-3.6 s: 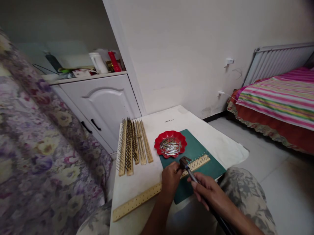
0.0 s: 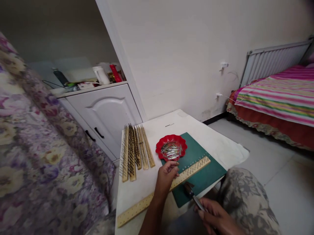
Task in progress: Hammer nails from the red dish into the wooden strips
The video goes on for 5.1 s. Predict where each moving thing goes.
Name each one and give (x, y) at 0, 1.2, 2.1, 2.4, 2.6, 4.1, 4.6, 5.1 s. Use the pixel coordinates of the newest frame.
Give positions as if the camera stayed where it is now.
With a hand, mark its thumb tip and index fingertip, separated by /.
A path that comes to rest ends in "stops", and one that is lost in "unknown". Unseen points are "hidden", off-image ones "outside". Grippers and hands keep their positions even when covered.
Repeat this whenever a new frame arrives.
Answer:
claw hammer: (198, 204) (201, 205) (198, 188) (197, 188) (200, 188) hidden hidden hidden
perforated wooden strip partly filled with nails: (166, 189) (164, 190) (165, 191) (165, 191) (165, 191) (171, 184) stops
left hand: (177, 168)/(178, 166) (184, 176)/(185, 180) (184, 176)/(185, 181) (184, 176)/(185, 180) (184, 177)/(186, 180) (176, 152)/(178, 153) (175, 151)/(176, 152) (180, 161)/(180, 163)
right hand: (198, 211)/(199, 216) (199, 210)/(200, 216) (195, 190)/(193, 191) (195, 189)/(193, 191) (199, 191)/(196, 193) unknown

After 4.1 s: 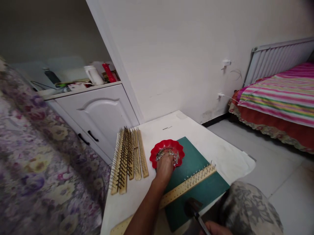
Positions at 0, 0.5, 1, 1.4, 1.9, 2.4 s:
steel nail: hidden hidden (174, 172) (182, 181) stops
left hand: (173, 161)/(174, 162) (172, 159)/(173, 160) (175, 175)/(176, 176) (181, 182)/(183, 184) stops

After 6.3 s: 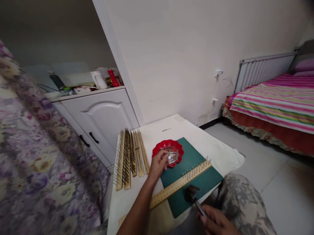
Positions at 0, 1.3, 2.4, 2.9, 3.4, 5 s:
claw hammer: (201, 210) (204, 213) (198, 193) (203, 194) (204, 194) hidden
steel nail: (168, 153) hidden hidden (187, 179) (187, 179) hidden
left hand: (168, 156)/(170, 158) (182, 181)/(184, 185) (183, 182)/(185, 186) (183, 182)/(186, 186) (184, 182)/(187, 186) (162, 161)/(163, 163)
right hand: (200, 217)/(202, 226) (203, 218)/(204, 227) (195, 195)/(194, 200) (201, 196)/(198, 199) (203, 196)/(200, 199) unknown

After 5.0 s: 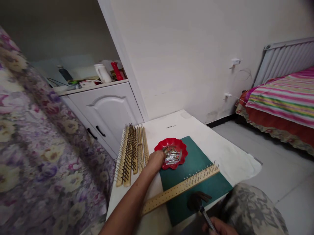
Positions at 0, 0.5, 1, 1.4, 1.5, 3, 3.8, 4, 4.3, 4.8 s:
claw hammer: hidden hidden (207, 226) (207, 225) (207, 224) (191, 198) hidden hidden hidden (199, 218)
perforated wooden strip partly filled with nails: (173, 192) (173, 192) (173, 192) (169, 194) (168, 193) (167, 197) (168, 194) stops
steel nail: hidden hidden (173, 179) (180, 185) (180, 184) hidden hidden hidden hidden hidden
left hand: (163, 160)/(164, 162) (163, 160)/(164, 162) (169, 181)/(172, 183) (176, 186)/(178, 191) (176, 186)/(178, 191) (179, 185)/(179, 190) (164, 171)/(167, 171) (161, 162)/(163, 163) (164, 158)/(164, 161) (160, 158)/(162, 161)

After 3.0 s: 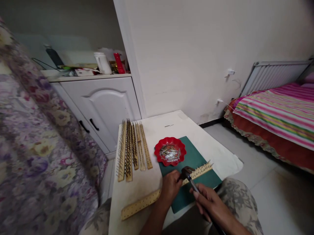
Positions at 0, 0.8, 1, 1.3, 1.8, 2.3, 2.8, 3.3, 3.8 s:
claw hammer: (195, 189) hidden hidden hidden (201, 205) (207, 211) (208, 212) (208, 211) (209, 208)
steel nail: hidden hidden hidden hidden (166, 150) (175, 189) (179, 186) (182, 184) (185, 182)
left hand: (180, 180)/(180, 184) (168, 167)/(171, 168) (164, 159)/(166, 160) (166, 156)/(165, 158) (164, 156)/(165, 158) (176, 187)/(179, 190) (178, 184)/(180, 189) (182, 184)/(183, 187) (184, 183)/(185, 186)

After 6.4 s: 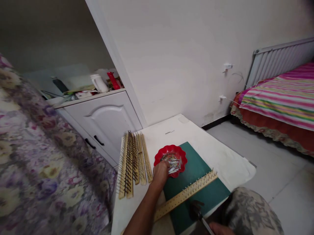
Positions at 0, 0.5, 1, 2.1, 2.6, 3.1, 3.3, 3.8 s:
claw hammer: hidden hidden (208, 231) (208, 233) (208, 233) (193, 209) (193, 208) (198, 204)
steel nail: hidden hidden (168, 178) hidden (184, 193) stops
left hand: (168, 169)/(169, 169) (168, 170)/(170, 171) (167, 179)/(170, 180) (180, 195)/(181, 199) (183, 194)/(184, 197) (180, 195)/(182, 199) (180, 195)/(182, 199) (183, 196)/(183, 198)

